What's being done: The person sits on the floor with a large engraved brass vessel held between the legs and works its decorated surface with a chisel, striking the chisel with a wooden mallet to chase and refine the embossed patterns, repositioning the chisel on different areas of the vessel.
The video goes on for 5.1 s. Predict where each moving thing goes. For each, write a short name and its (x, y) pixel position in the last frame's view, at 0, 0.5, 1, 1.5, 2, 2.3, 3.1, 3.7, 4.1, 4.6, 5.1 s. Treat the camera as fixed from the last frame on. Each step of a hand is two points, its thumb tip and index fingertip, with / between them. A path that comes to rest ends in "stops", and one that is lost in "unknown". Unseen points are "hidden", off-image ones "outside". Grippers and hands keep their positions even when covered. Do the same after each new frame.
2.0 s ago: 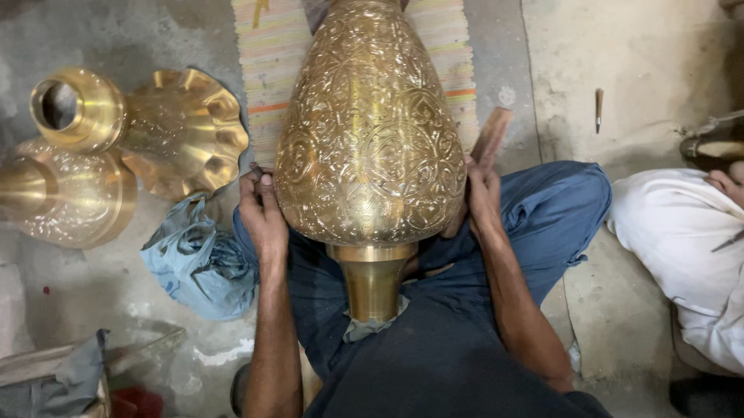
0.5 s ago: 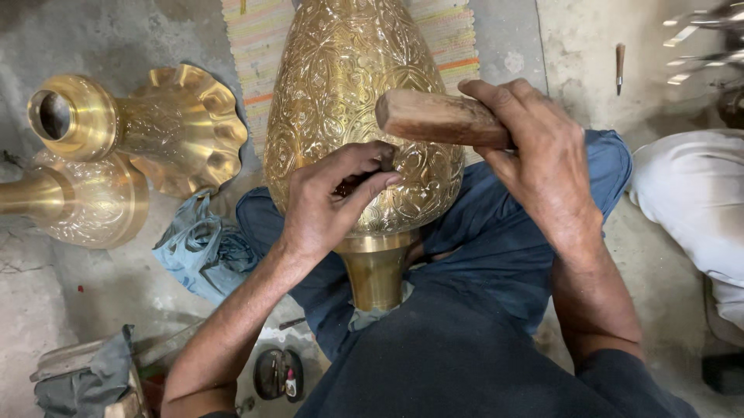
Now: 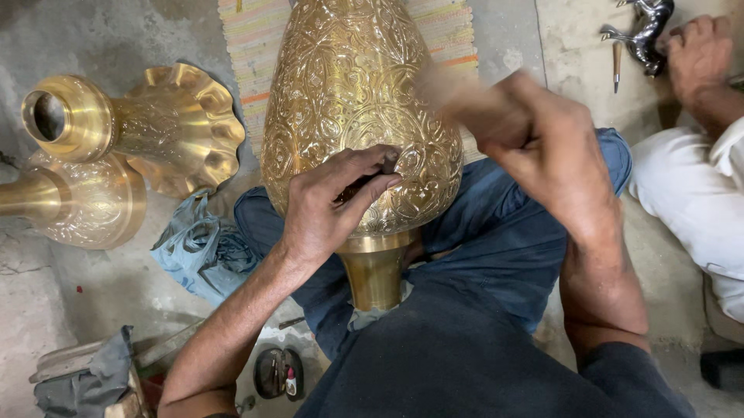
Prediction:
wooden mallet: (494, 114) (476, 137) (522, 106) (497, 115) (464, 146) (470, 145) (498, 137) (641, 116) (534, 106) (543, 105) (474, 149)
small metal chisel: (387, 164) (368, 178) (390, 162) (392, 163) hidden hidden (399, 163) (397, 161) (397, 160) (396, 161) hidden
left hand: (390, 185)/(383, 159) (390, 185)/(381, 160) (392, 186)/(387, 152) (393, 186)/(389, 156) (394, 185)/(393, 157) (396, 185)/(395, 157) (397, 184)/(398, 152) (396, 185)/(399, 150) (393, 186)/(393, 151) stops
right hand: (478, 140)/(498, 108) (493, 151)/(496, 116) (489, 131)/(496, 107) (478, 151)/(490, 119) (481, 156)/(488, 121) (483, 157)/(492, 126) (505, 131)/(509, 126) (578, 106)/(589, 112) (487, 144)/(509, 131) (494, 144)/(510, 132) (485, 159)/(494, 121)

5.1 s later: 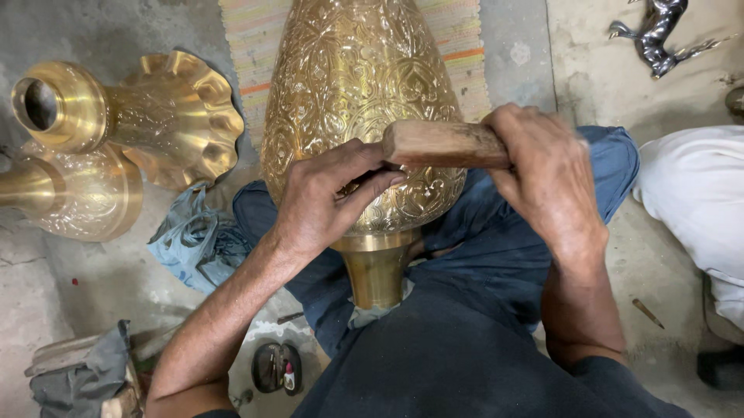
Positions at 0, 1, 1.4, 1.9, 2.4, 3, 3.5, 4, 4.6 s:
wooden mallet: (479, 146) (486, 146) (502, 123) (512, 128) (508, 130) (492, 148) (491, 140) (470, 110) (416, 116)
small metal chisel: hidden hidden (398, 157) (400, 158) (402, 160) (403, 162) (406, 164) (356, 194) hidden
left hand: (395, 179)/(394, 147) (396, 181)/(394, 151) (395, 180)/(395, 147) (397, 182)/(398, 144) (396, 183)/(399, 144) (396, 186)/(399, 155) (393, 189)/(399, 153) (375, 196)/(352, 187) (369, 197)/(349, 189)
right hand: (490, 156)/(501, 118) (498, 150)/(501, 129) (487, 149)/(505, 115) (504, 143)/(513, 124) (499, 162)/(505, 127) (492, 169)/(506, 134) (488, 163)/(507, 135) (473, 112)/(459, 84) (431, 132)/(419, 89)

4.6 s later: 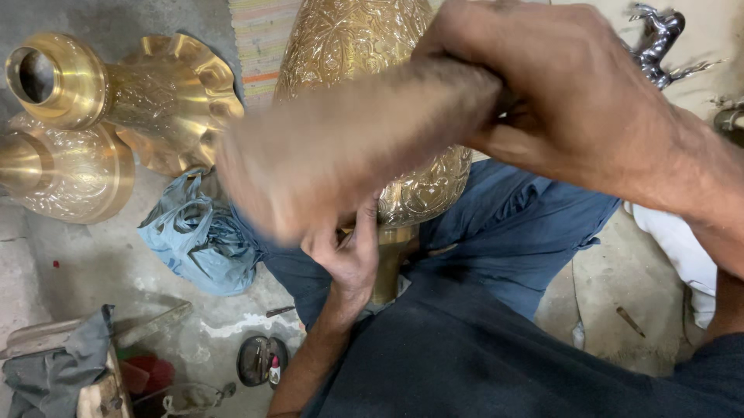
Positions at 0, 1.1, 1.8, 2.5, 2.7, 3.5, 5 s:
wooden mallet: (430, 110) (454, 117) (458, 129) (486, 134) (461, 133) (488, 137) (488, 162)
left hand: (371, 192)/(352, 183) (375, 191)/(352, 180) (377, 191)/(358, 181) (378, 192)/(362, 180) (379, 194)/(360, 185) (376, 198)/(364, 184) (379, 196)/(371, 173)
right hand: (442, 127)/(435, 83) (463, 119)/(453, 72) (484, 127)/(473, 89) (488, 146)/(485, 109) (479, 138)/(473, 101) (491, 134)/(485, 108) (507, 170)/(503, 139)

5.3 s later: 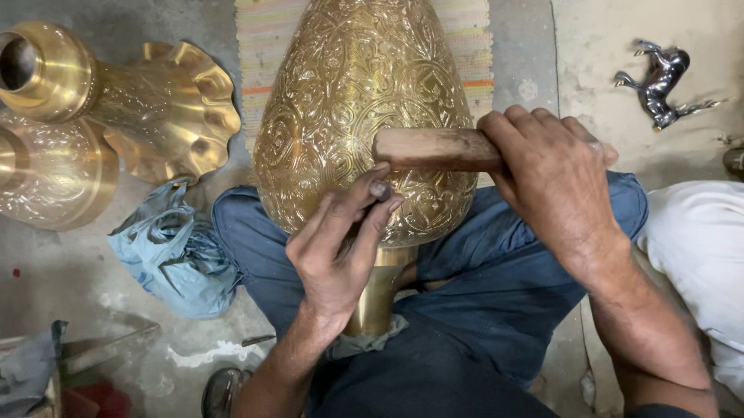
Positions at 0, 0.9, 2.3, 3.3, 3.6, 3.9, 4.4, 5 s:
wooden mallet: (482, 151) (487, 141) (498, 145) (496, 136) (499, 160) (504, 154) (504, 154) (497, 137)
left hand: (392, 203)/(372, 172) (378, 206)/(359, 185) (389, 202)/(376, 180) (386, 206)/(375, 183) (385, 207)/(379, 189) (389, 207)/(383, 182) (389, 207)/(381, 186) (389, 206)/(384, 169)
right hand: (496, 153)/(494, 121) (495, 138)/(495, 107) (502, 143)/(512, 113) (507, 167)/(510, 130) (499, 165)/(507, 136) (502, 156)/(514, 131) (514, 152)/(513, 119) (505, 152)/(520, 133)

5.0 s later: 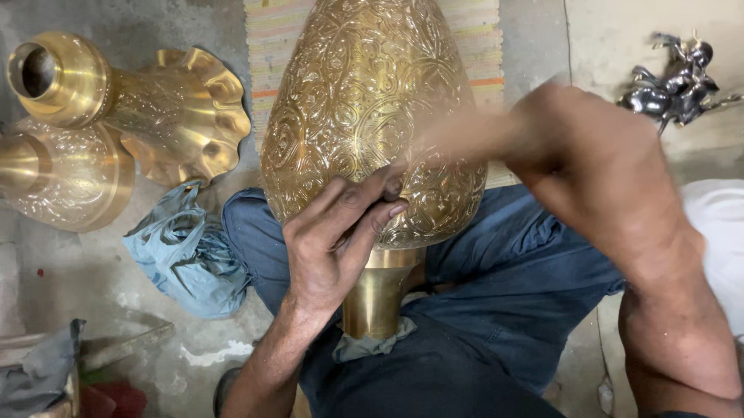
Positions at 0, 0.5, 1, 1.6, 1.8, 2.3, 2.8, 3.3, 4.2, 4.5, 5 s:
wooden mallet: (506, 136) (505, 165) (510, 165) (492, 129) (494, 116) (482, 146) (491, 157) (503, 149) (511, 162) (510, 164) (516, 174)
small metal chisel: (391, 189) hidden hidden (363, 210) (361, 218) hidden hidden hidden hidden hidden hidden
left hand: (396, 207)/(390, 169) (391, 213)/(385, 183) (389, 211)/(383, 195) (381, 213)/(355, 193) (387, 215)/(358, 199) (379, 223)/(356, 216) (376, 231)/(357, 226) (377, 224)/(345, 217) (379, 230)/(365, 223) (388, 232)/(367, 225) (378, 233)/(364, 217)
right hand: (515, 151)/(530, 131) (515, 171)/(525, 133) (512, 167)/(522, 141) (496, 126)/(494, 102) (494, 110)/(485, 88) (505, 136)/(475, 97) (496, 142)/(485, 110) (510, 131)/(508, 112) (493, 149)/(498, 124) (515, 159)/(510, 125) (527, 175)/(515, 141)

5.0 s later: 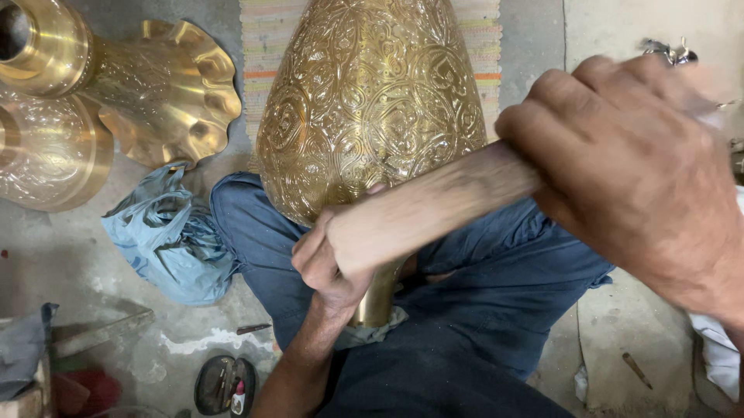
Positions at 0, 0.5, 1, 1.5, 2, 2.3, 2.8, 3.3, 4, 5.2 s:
wooden mallet: (517, 166) (504, 168) (525, 170) (514, 179) (506, 186) (501, 175) (454, 202) (449, 216) (464, 247) (501, 178)
left hand: (373, 222)/(360, 205) (377, 227)/(363, 214) (378, 226)/(368, 213) (389, 232)/(376, 218) (384, 224)/(375, 216) (363, 235)/(346, 223) (371, 238)/(348, 228) (372, 239)/(351, 226) (371, 238)/(347, 222) (343, 248)/(344, 225)
right hand: (527, 168)/(518, 133) (512, 166)/(508, 132) (526, 171)/(522, 144) (511, 170)/(512, 145) (504, 170)/(500, 144) (502, 159)/(485, 135) (459, 163)/(446, 143) (455, 168)/(452, 153) (469, 190)/(458, 164) (490, 150)/(481, 141)

